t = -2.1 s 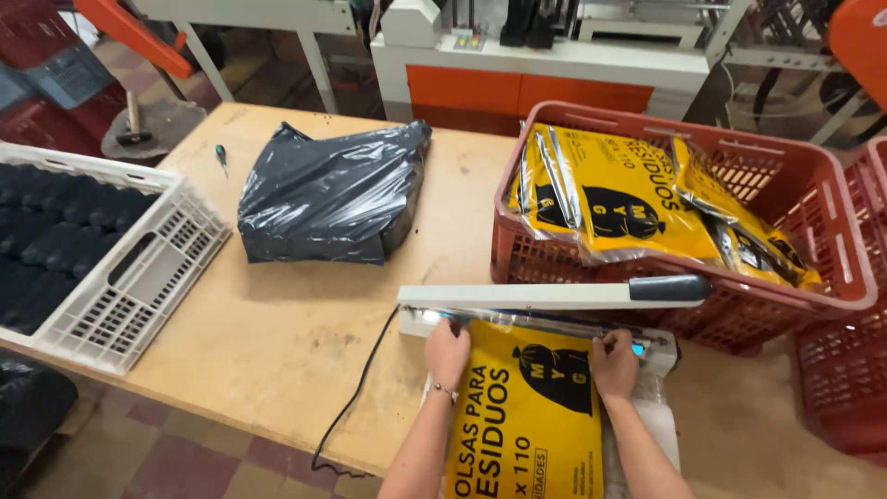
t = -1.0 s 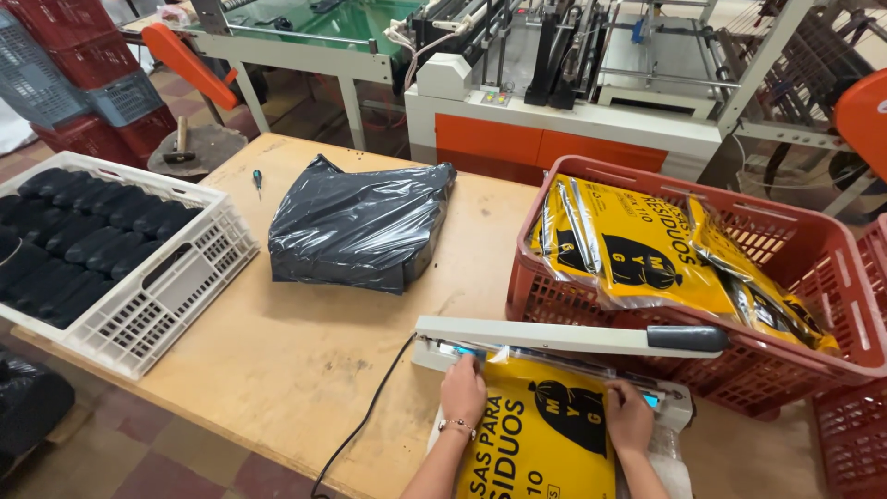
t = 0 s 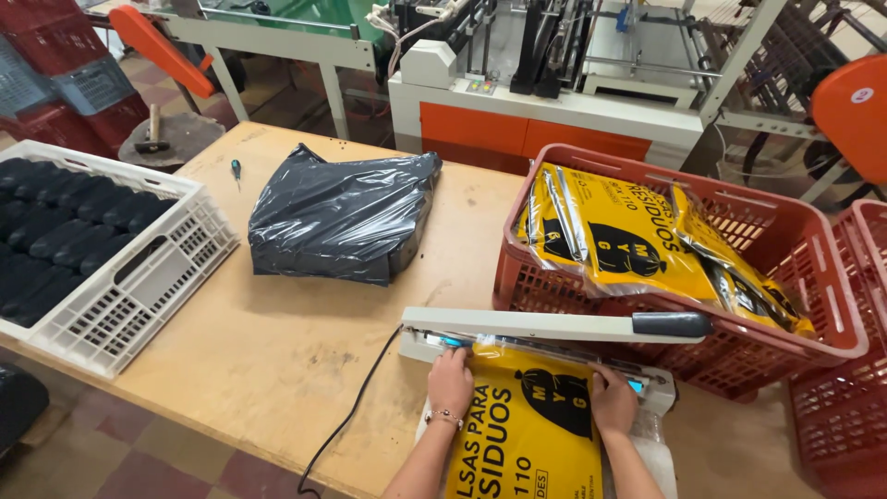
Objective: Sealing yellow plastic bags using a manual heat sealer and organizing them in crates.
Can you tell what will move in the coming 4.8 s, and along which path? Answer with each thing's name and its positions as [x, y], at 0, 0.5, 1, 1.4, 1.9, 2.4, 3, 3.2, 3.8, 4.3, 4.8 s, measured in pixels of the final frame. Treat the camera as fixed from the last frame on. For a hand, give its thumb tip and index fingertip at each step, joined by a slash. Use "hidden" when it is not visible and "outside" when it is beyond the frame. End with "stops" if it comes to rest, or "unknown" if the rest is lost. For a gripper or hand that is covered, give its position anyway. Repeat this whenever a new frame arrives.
yellow printed bag pack: [528, 434] [528, 436] [528, 440] [528, 439] [527, 443] [527, 448] [529, 454] stops
right hand: [595, 372]/[590, 362] [597, 374]/[591, 364] [599, 374]/[591, 366] [598, 375]/[591, 367] [601, 374]/[595, 367] [602, 372]/[607, 375] stops

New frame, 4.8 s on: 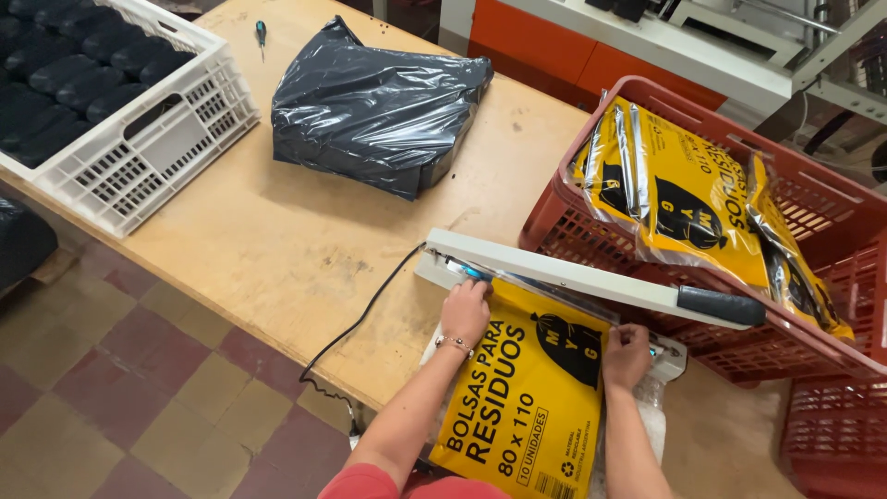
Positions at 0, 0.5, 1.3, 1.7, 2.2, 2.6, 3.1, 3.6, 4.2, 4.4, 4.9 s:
right hand: [615, 327]/[621, 328] [621, 332]/[608, 355] [670, 358]/[599, 390] [659, 354]/[594, 389] [665, 353]/[598, 390] [674, 353]/[588, 342] [672, 349]/[580, 294] [668, 355]/[586, 301] [608, 340]/[619, 343] [608, 342]/[622, 343] [593, 270]/[602, 270]

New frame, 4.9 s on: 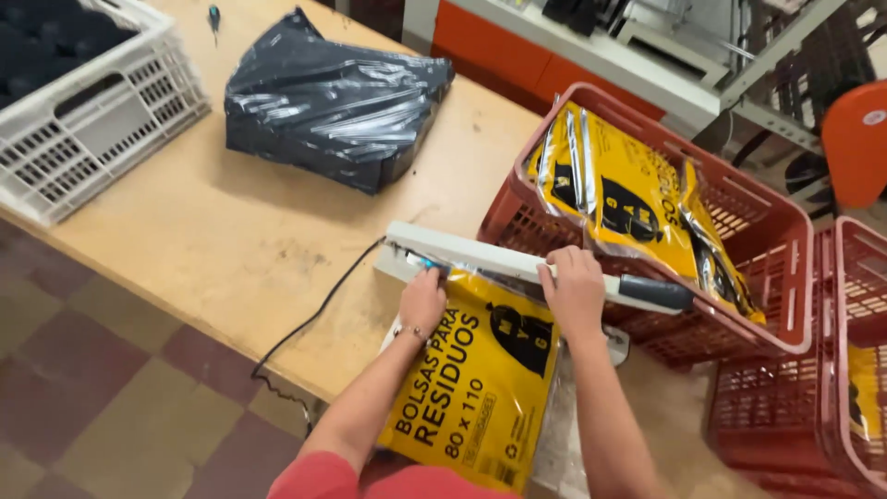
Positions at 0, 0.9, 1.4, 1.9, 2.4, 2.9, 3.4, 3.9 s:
yellow printed bag pack: [475, 377] [484, 353] [481, 349] [484, 356] [482, 358] [481, 359] [482, 360] [478, 368]
white heat sealer arm with black handle: [538, 268] [514, 280] stops
left hand: [439, 289]/[440, 284] [444, 280]/[440, 277] [445, 279]/[441, 274] [445, 282]/[440, 276] [446, 281]/[440, 277] [445, 282]/[440, 277] [462, 303]/[439, 278] [463, 310]/[434, 279]
right hand: [541, 272]/[550, 272] [519, 263]/[521, 278] [522, 265]/[521, 283] [522, 267]/[520, 282] [521, 267]/[520, 279] [521, 266]/[521, 283] [517, 265]/[524, 276] [521, 263]/[523, 272]

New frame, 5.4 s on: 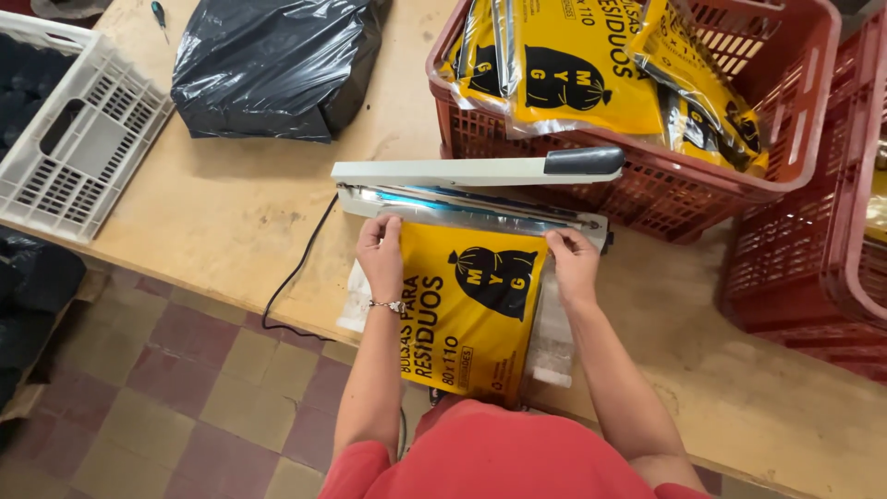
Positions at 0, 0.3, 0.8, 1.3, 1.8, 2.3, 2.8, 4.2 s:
yellow printed bag pack: [468, 305] [468, 300] [465, 299] [469, 305] [482, 324] [542, 327] outside [461, 304]
left hand: [399, 219]/[400, 217] [400, 215]/[400, 213] [395, 209]/[396, 210] [497, 234]/[481, 225] [555, 308]/[492, 293] [590, 332]/[513, 290] [466, 296]/[442, 282] [410, 231]/[404, 238]
right hand: [547, 233]/[547, 230] [550, 229]/[554, 228] [554, 225]/[555, 227] [534, 232]/[531, 233] [496, 359]/[493, 329] [578, 354]/[570, 340] outside [537, 241]/[543, 236]

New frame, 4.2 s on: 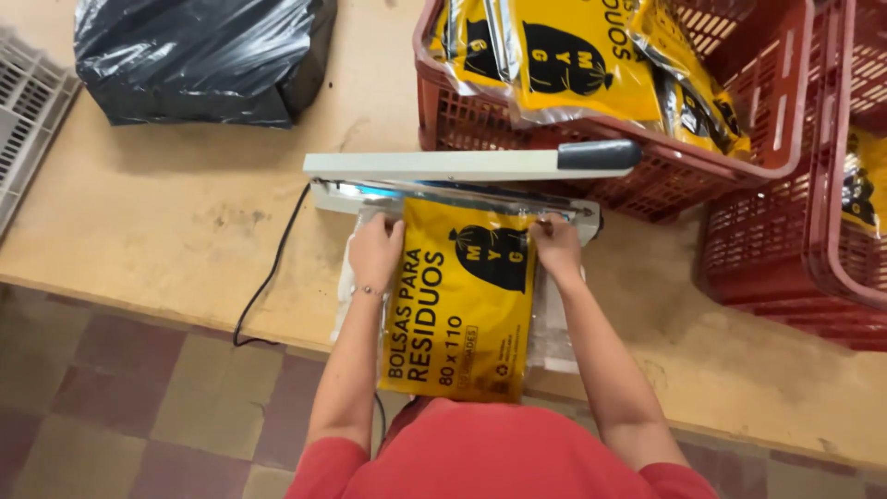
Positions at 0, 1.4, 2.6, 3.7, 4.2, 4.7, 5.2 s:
yellow printed bag pack: [459, 297] [465, 299] [466, 278] [465, 289] stops
white heat sealer arm with black handle: [471, 164] [457, 184] [457, 179] [456, 182] [458, 183] [457, 181] [468, 161]
left hand: [403, 224]/[395, 231] [396, 199]/[393, 204] [399, 229]/[395, 235] [398, 231]/[393, 243] [398, 229]/[395, 243] [399, 228]/[394, 240] [428, 239]/[403, 239]
right hand: [530, 226]/[535, 220] [459, 159]/[476, 173] [470, 162]/[472, 176] [469, 165]/[474, 181] [468, 166]/[473, 180] [468, 166]/[473, 183] [474, 154]/[468, 154]

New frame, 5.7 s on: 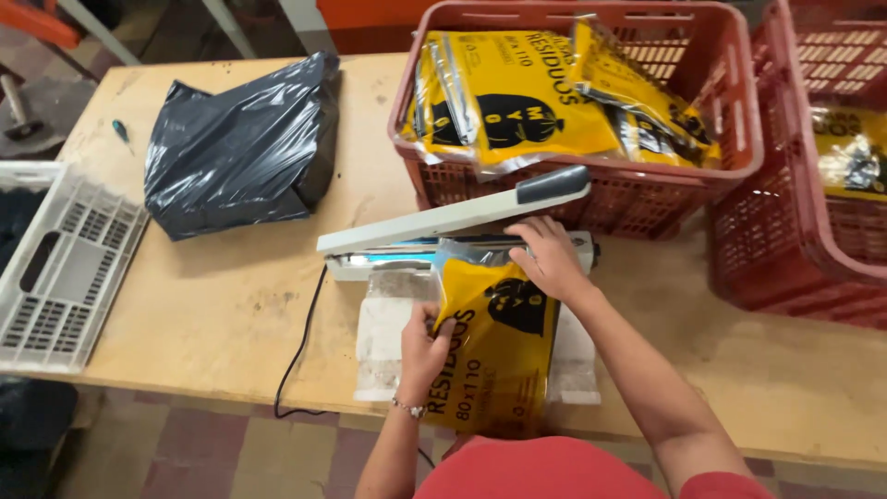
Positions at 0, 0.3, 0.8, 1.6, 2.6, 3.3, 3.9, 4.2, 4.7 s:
yellow printed bag pack: [492, 340] [510, 335] [620, 329] [874, 207] stops
yellow printed bag pack: [635, 86] [635, 86] [635, 86] [635, 86] [711, 48] [513, 233] [454, 344] [470, 354] [473, 355]
left hand: [449, 320]/[438, 319] [476, 327]/[468, 322] [591, 319]/[580, 296] [575, 262]/[570, 258] outside [399, 371]/[412, 331] [384, 355]/[382, 347] [394, 340]/[398, 326] [409, 293]/[410, 298]
right hand: [511, 248]/[508, 234] [571, 263]/[595, 283] [654, 373]/[650, 355] [810, 276]/[798, 269] [711, 325]/[661, 313] [578, 261]/[583, 236] [530, 305]/[532, 297] [555, 291]/[549, 295] [531, 279]/[532, 271]

